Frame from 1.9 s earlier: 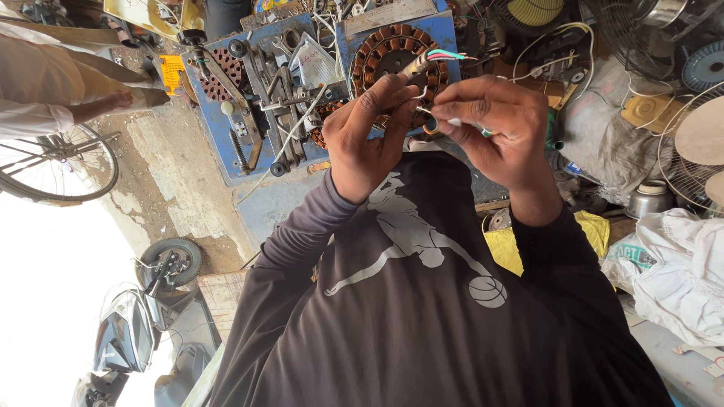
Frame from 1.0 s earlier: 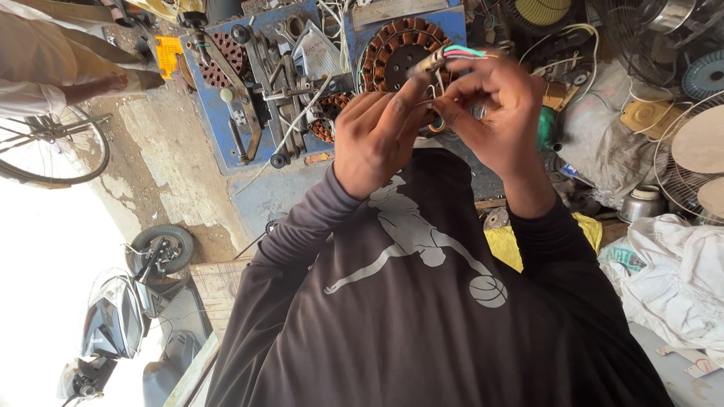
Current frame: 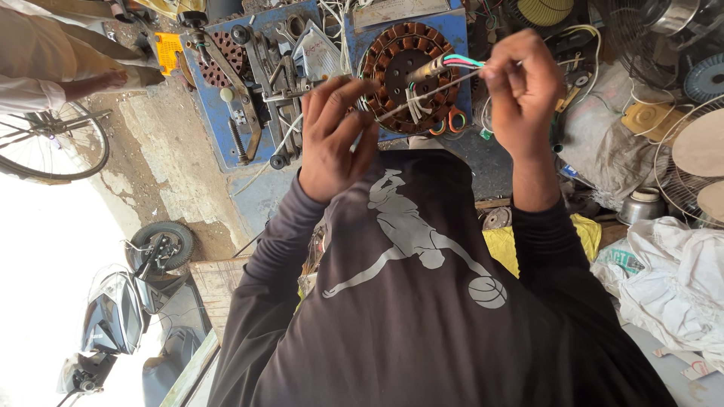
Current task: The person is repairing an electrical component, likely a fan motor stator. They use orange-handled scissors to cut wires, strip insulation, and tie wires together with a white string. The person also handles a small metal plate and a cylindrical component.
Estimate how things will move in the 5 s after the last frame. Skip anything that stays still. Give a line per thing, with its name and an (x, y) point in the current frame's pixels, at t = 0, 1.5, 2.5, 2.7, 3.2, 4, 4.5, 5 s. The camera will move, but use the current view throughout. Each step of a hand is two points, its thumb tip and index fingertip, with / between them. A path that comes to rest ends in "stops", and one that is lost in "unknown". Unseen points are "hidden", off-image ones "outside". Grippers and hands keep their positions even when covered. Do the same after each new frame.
left hand: (375, 122)/(368, 120) (360, 138)/(352, 140) (386, 108)/(391, 98) (384, 109)/(390, 106) (381, 101)/(384, 103) (376, 112)/(392, 96) (406, 115)/(404, 75) (411, 137)/(418, 102)
right hand: (484, 62)/(493, 67) (453, 62)/(457, 69) (451, 87)/(463, 79) (471, 80)/(484, 71) (468, 90)/(482, 85) (450, 81)/(465, 85) (432, 134)/(449, 129) (414, 129)/(429, 109)

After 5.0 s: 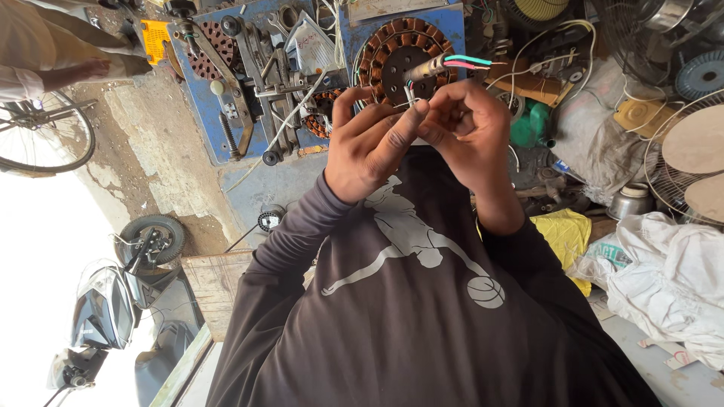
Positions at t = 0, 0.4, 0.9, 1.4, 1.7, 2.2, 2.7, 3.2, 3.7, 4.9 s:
white tying string: (412, 104) (415, 106) (415, 106) (414, 111) (414, 97) (412, 100) (418, 98) (422, 101) (420, 103) (438, 102)
left hand: (413, 133)/(424, 98) (407, 143)/(425, 115) (416, 145)/(429, 129) (384, 134)/(394, 133) (344, 99)/(342, 85) (362, 137)/(394, 124) (360, 110)/(328, 64) (371, 116)/(370, 115) (394, 117)/(390, 115) (439, 139)/(437, 130)
right hand: (417, 125)/(432, 104) (421, 123)/(419, 125) (422, 125)/(423, 130) (438, 96)/(441, 107) (487, 60)/(478, 71) (479, 64)/(473, 74) (495, 87)/(491, 96) (512, 79)/(499, 89) (480, 81)/(472, 82) (465, 119)/(470, 119)

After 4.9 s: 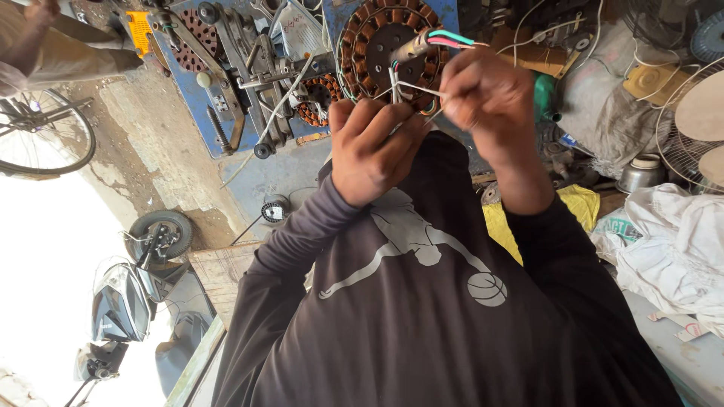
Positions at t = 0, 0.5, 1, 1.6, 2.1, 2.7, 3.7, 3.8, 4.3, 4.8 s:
copper-wound fan stator with shaft and wires: (391, 52) (401, 65) (407, 58) (375, 104) (374, 103) (391, 100) (365, 128) (365, 132) (402, 101) (387, 72)
white tying string: (416, 89) (405, 103) (404, 118) (402, 141) (401, 144) (407, 151) (401, 163) (398, 166) (417, 151) (417, 105)
left hand: (423, 128)/(419, 119) (405, 84)/(406, 28) (425, 67)/(422, 29) (407, 103)/(404, 69) (407, 110)/(404, 81) (385, 132)/(384, 94) (401, 132)/(394, 99) (398, 135)/(392, 100) (396, 135)/(388, 98) (433, 56)/(427, 16)
right hand: (449, 105)/(455, 105) (427, 70)/(429, 53) (420, 74)/(425, 56) (456, 104)/(475, 58) (445, 88)/(485, 7) (431, 106)/(435, 81) (481, 170)/(465, 97) (480, 125)/(486, 73) (441, 108)/(451, 85) (433, 137)/(440, 119)

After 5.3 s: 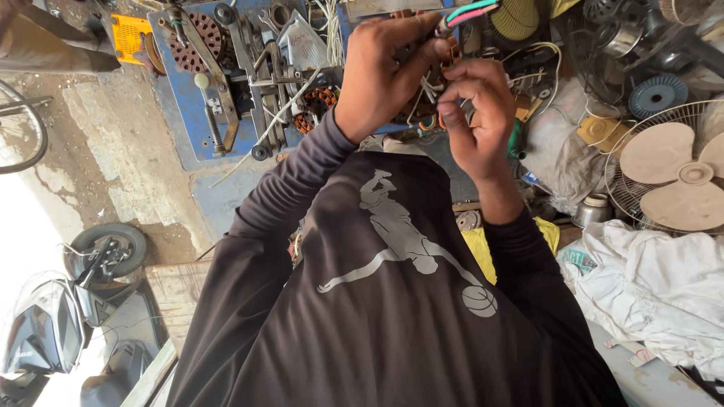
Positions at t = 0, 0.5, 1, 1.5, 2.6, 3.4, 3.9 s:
copper-wound fan stator with shaft and wires: (414, 66) (413, 58) (415, 60) (415, 60) (429, 75) (442, 89) (423, 90)
white tying string: (428, 90) (430, 81) (426, 91) (417, 87) hidden (464, 120) (458, 114)
left hand: (447, 41)/(442, 10) (442, 36)/(440, 4) (421, 104)/(417, 90) (379, 96)/(374, 91) (467, 42)/(470, 24) (436, 98)/(440, 54) (419, 97)/(420, 58)
right hand: (430, 103)/(435, 98) (410, 116)/(412, 115) (429, 98)/(436, 91) (431, 81)/(443, 82) (439, 80)/(449, 79) (433, 103)/(458, 72) (425, 103)/(442, 70)

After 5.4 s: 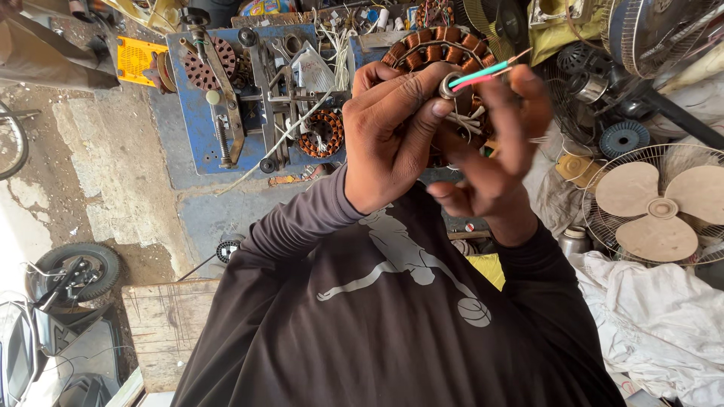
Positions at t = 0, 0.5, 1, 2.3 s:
copper-wound fan stator with shaft and wires: (439, 93) (438, 84) (397, 61) (426, 88)
white tying string: (464, 122) (440, 110) (359, 74) (439, 105)
left hand: (447, 100)/(450, 71) (370, 62)/(397, 50) (286, 31)/(314, 7) (438, 77)/(444, 52)
right hand: (433, 184)/(437, 120) (426, 138)/(446, 120) (389, 98)/(401, 90) (480, 135)/(490, 134)

